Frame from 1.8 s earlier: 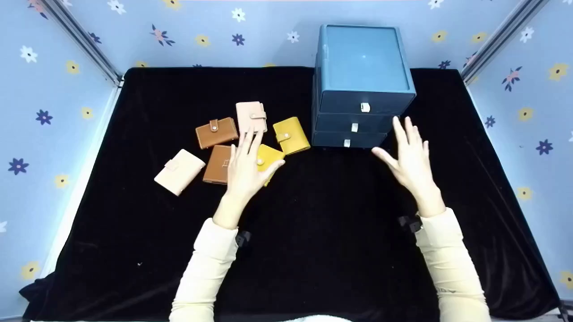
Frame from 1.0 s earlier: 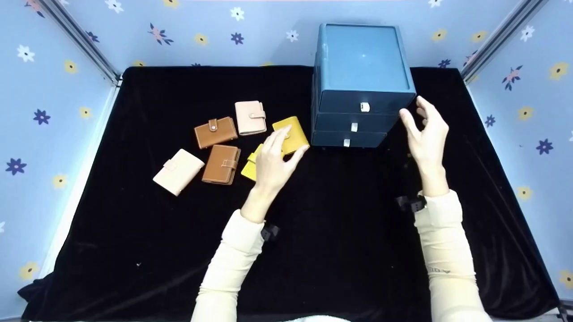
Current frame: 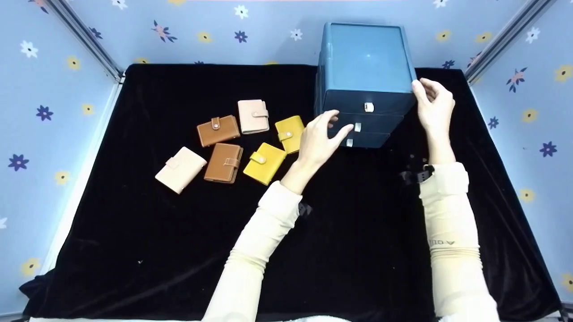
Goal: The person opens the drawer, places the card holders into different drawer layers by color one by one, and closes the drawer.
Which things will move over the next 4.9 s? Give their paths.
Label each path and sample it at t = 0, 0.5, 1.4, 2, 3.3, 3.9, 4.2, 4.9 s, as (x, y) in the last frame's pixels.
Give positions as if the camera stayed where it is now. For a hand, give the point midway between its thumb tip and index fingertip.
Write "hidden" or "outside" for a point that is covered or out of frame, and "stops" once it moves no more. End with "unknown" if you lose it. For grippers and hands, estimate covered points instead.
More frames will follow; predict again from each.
blue plastic drawer with white tab: (369, 103) (369, 103) (369, 103) (370, 106) (373, 141) stops
left hand: (339, 116) (358, 111) (368, 107) (367, 110) (368, 145) (370, 150) (364, 155) (320, 163)

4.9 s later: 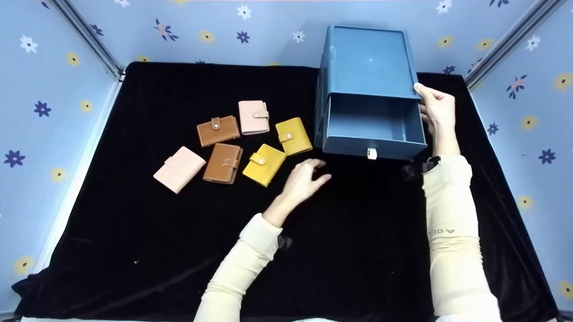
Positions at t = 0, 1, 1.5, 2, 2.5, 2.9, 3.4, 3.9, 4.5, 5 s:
yellow card holder: (264, 165) (264, 165) (267, 163) (267, 163) (267, 164) (268, 162) (275, 157) (287, 147) (320, 119) (350, 105)
left hand: (321, 165) (274, 156) (266, 154) (264, 157) (263, 159) (265, 157) (272, 150) (283, 141) (316, 116) (346, 102)

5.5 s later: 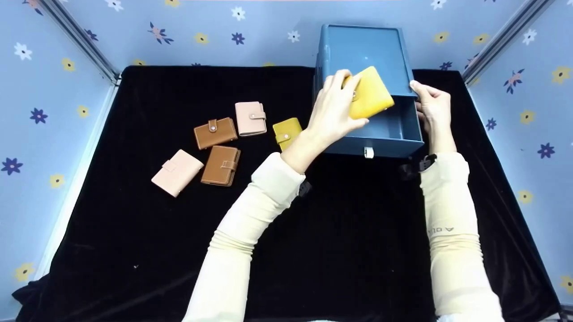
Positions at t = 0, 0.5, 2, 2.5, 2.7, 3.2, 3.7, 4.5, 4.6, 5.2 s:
yellow card holder: (364, 95) (357, 125) stops
left hand: (359, 94) (365, 100) (302, 105) (290, 114) (288, 117) (288, 125) (289, 130) (292, 133) (291, 133) (286, 128)

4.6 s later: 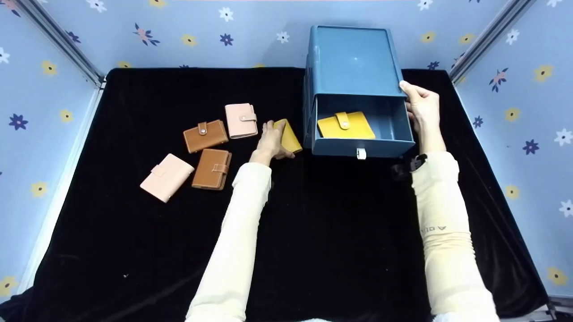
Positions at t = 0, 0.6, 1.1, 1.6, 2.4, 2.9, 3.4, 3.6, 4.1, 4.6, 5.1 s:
yellow card holder: (286, 138) (281, 136) (278, 134) (280, 126) (300, 110) (330, 102) (350, 98) (356, 98) (363, 107) (365, 119) (361, 121)
left hand: (283, 135) (278, 130) (274, 126) (276, 116) (298, 99) (328, 92) (347, 89) (350, 89) (354, 93) (346, 96) (340, 109)

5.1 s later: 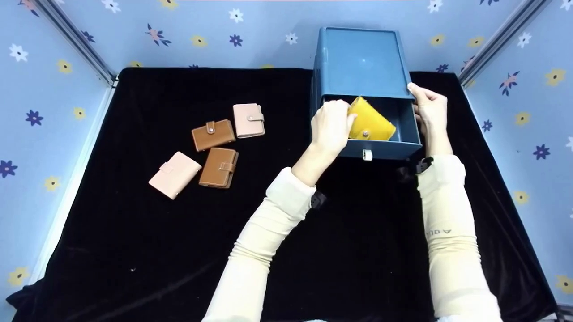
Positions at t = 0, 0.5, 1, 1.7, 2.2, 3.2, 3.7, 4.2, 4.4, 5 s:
blue plastic drawer with white tab: (368, 149) (368, 149) (368, 149) (368, 149) (368, 149) (367, 128) (365, 115) (364, 108) stops
left hand: (347, 110) (353, 120) (357, 133) (361, 159) (363, 160) (362, 136) (360, 123) (360, 115) (359, 115) (357, 122)

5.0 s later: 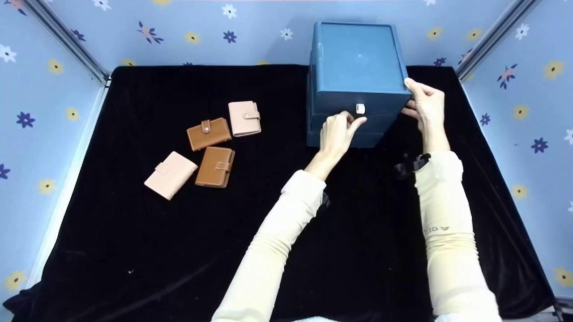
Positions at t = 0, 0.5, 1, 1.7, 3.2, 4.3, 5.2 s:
blue plastic drawer with white tab: (361, 126) (361, 126) (353, 124) (352, 135) (356, 170) stops
left hand: (353, 118) (347, 128) (348, 126) (348, 136) (352, 172) (318, 180) (257, 167)

